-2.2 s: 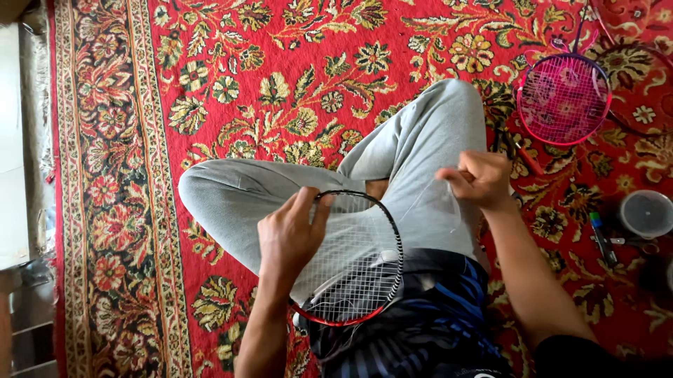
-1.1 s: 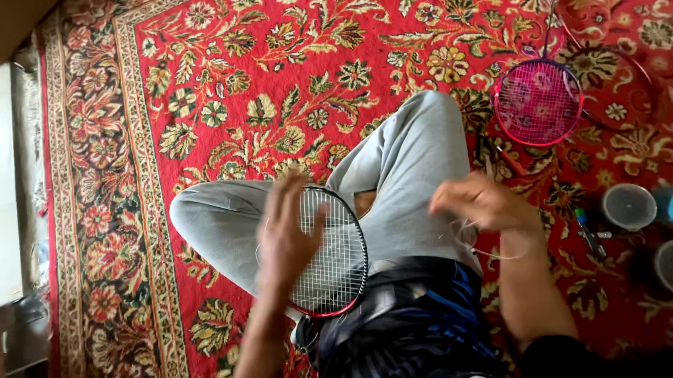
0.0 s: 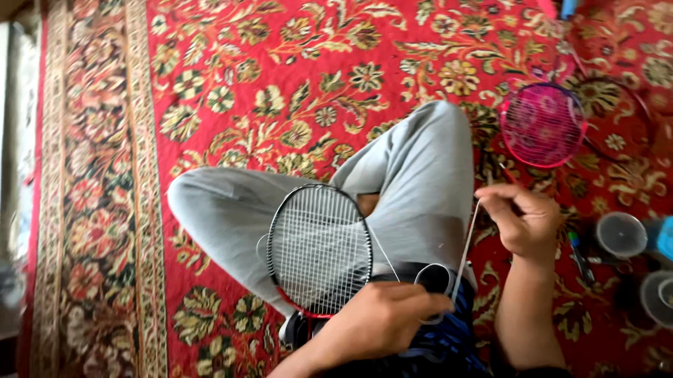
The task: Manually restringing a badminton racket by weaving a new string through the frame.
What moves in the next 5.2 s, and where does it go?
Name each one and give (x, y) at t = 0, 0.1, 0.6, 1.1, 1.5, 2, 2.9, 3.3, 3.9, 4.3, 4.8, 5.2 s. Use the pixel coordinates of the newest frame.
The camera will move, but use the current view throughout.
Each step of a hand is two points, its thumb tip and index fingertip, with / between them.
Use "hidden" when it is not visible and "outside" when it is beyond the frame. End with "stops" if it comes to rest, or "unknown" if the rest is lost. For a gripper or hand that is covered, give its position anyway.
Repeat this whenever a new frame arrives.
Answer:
black and red badminton racket: (320, 250) (320, 250) (315, 247) (339, 252) (341, 255) (341, 256) (347, 261) (349, 268) (353, 271) stops
white racket string: (463, 262) (459, 256) (432, 221) (419, 261) (416, 265) (415, 264) (425, 266) (420, 264) (427, 275) (430, 271) (411, 265) (424, 266)
left hand: (424, 308)/(452, 304) (422, 308)/(445, 303) (274, 195)/(268, 184) (308, 202)/(307, 204) (309, 203)/(307, 204) (308, 203)/(306, 204) (318, 214)/(310, 209) (322, 225)/(317, 218) (349, 250)/(325, 225) (350, 254)/(327, 228) stops
right hand: (486, 195)/(483, 192) (483, 183)/(480, 180) (438, 196)/(436, 190) (405, 210)/(400, 207) (404, 222)/(405, 224) (402, 224)/(402, 225) (400, 243)/(404, 234) (395, 237)/(392, 221) (391, 232)/(390, 189) (388, 226)/(385, 180) (375, 221)/(368, 185) (366, 222)/(358, 192)

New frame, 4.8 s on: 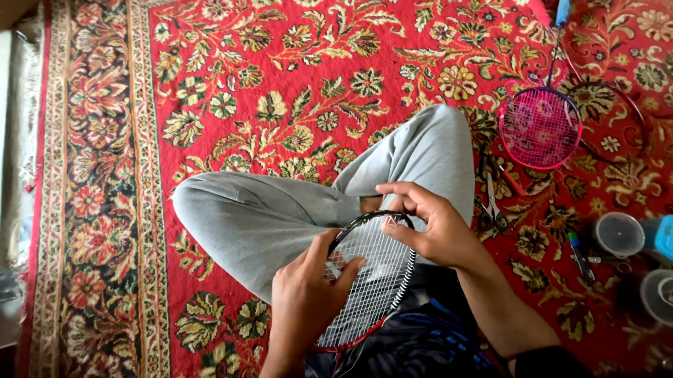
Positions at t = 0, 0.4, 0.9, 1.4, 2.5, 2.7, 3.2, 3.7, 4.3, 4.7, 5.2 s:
white racket string: (421, 271) (434, 271) (432, 267) (434, 266) (434, 277) (437, 277) (332, 241) (438, 234) stops
left hand: (360, 260)/(337, 234) (360, 262)/(337, 236) (362, 263)/(340, 238) (357, 257)/(338, 227) (332, 253)/(338, 240) (336, 268)/(335, 242) (316, 244)/(321, 235) (331, 248)/(333, 235) (331, 251)/(334, 244) (335, 253)/(337, 245) (332, 257)/(335, 246)
right hand: (384, 228)/(376, 191) (375, 228)/(366, 199) (365, 234)/(355, 204) (351, 238)/(336, 207) (349, 236)/(328, 211) (342, 242)/(321, 204) (336, 242)/(333, 243) (347, 244)/(348, 229) (341, 241)/(347, 248) (342, 243)/(348, 251) (338, 247)/(341, 248)

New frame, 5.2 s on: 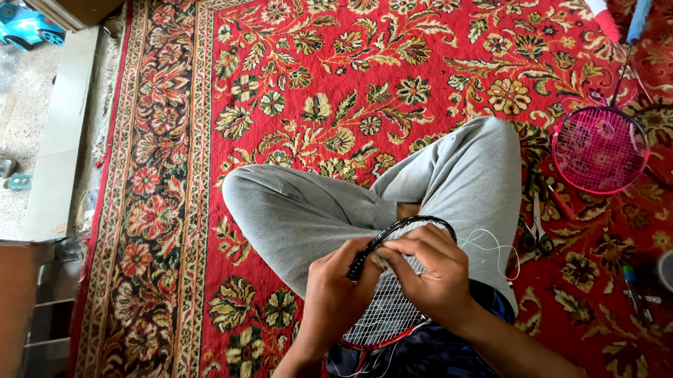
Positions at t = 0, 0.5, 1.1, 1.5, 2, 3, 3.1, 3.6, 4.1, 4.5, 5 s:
black and red badminton racket: (392, 286) (381, 297) (345, 271) (353, 274) (353, 269) (366, 280) (365, 278) (347, 253) stops
white racket string: (487, 248) (393, 285) (466, 215) (453, 236) (462, 227) (479, 258) (467, 268) (491, 261) (485, 236) (455, 248) (449, 250)
left hand: (372, 257)/(377, 247) (379, 222)/(407, 221) (354, 201)/(332, 208) (367, 204)/(345, 212) (366, 199)/(347, 206) (377, 211)/(359, 220) (374, 210)/(357, 219) (421, 223)/(420, 192) (431, 290)/(440, 296) (464, 266)/(461, 236) (426, 289)/(437, 268)
right hand: (380, 248)/(384, 248) (391, 289)/(384, 289) (464, 195)/(491, 212) (451, 218)/(445, 184) (459, 187)/(458, 176) (465, 228)/(505, 247) (464, 226)/(502, 242) (482, 231)/(475, 245) (533, 184)/(526, 181) (473, 244)/(470, 245) (475, 216)/(479, 219)

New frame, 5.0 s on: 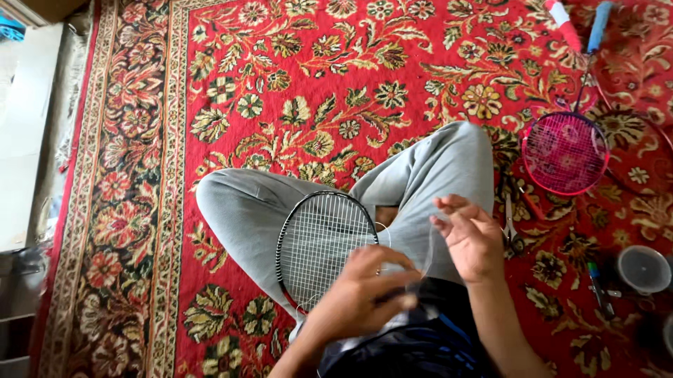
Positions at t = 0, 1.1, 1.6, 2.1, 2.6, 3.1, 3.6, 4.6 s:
black and red badminton racket: (327, 255) (374, 280) (374, 281) (375, 282) (375, 282) (375, 282) (373, 287) (373, 298)
white racket string: (429, 252) (449, 270) (449, 269) (446, 270) (446, 269) (439, 267) (441, 275) (450, 283)
left hand: (407, 291)/(418, 271) (363, 211)/(353, 211) (364, 213)/(353, 211) (364, 216)/(350, 211) (363, 217)/(349, 211) (360, 221)/(344, 213) (359, 229)/(347, 216) (385, 269)/(362, 234)
right hand: (454, 218)/(457, 221) (438, 236)/(441, 244) (438, 235)/(439, 242) (433, 236)/(434, 244) (432, 234)/(434, 243) (424, 234)/(423, 239) (421, 247)/(411, 227) (420, 249)/(410, 216)

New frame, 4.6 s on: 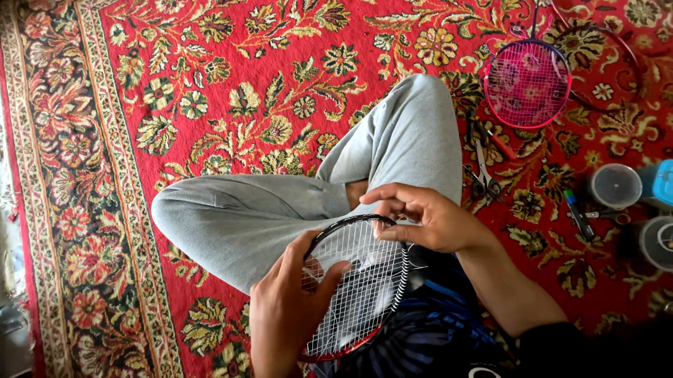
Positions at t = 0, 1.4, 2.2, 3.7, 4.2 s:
black and red badminton racket: (352, 287) (350, 298) (340, 295) (329, 306) (329, 306)
white racket string: (414, 265) (396, 282) (402, 280) (371, 220) (370, 218)
left hand: (346, 265)/(317, 233) (356, 269)/(319, 266) (311, 263)/(318, 249) (309, 281)/(327, 252) (307, 286)/(328, 253)
right hand: (379, 236)/(363, 202) (349, 243)/(337, 217) (320, 250)/(304, 224) (329, 260)/(341, 270) (329, 264)/(338, 269)

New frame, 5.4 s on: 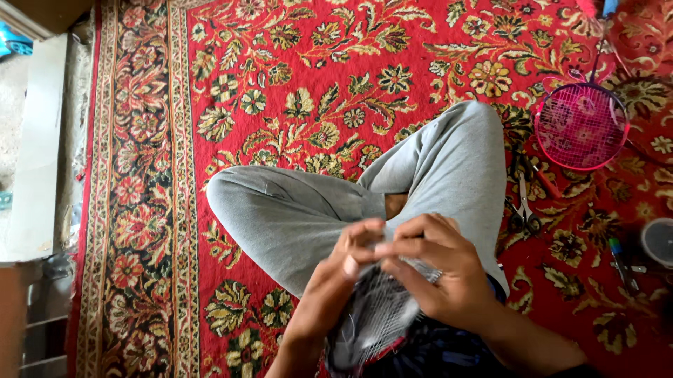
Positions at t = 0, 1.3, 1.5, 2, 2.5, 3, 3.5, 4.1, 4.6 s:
black and red badminton racket: (376, 310) (356, 285) (374, 283) (384, 283) (380, 284) (378, 289) (379, 295) (386, 302) (393, 304)
white racket string: (376, 255) (452, 219) (466, 270) (450, 258) (457, 257) (463, 262) (463, 261) (479, 265) (471, 283)
left hand: (361, 266)/(386, 251) (355, 220)/(344, 221) (373, 218)/(364, 220) (385, 219)/(381, 220) (383, 221)/(377, 221) (389, 229)/(376, 223) (379, 251)/(367, 230) (392, 258)/(379, 237) (402, 271)/(386, 237)
right hand: (385, 268)/(378, 253) (472, 168)/(470, 161) (458, 217)/(440, 212) (441, 247)/(440, 249) (435, 249)/(436, 249) (432, 257)/(424, 229) (424, 262)/(416, 238) (428, 260)/(420, 214) (424, 257)/(420, 202)

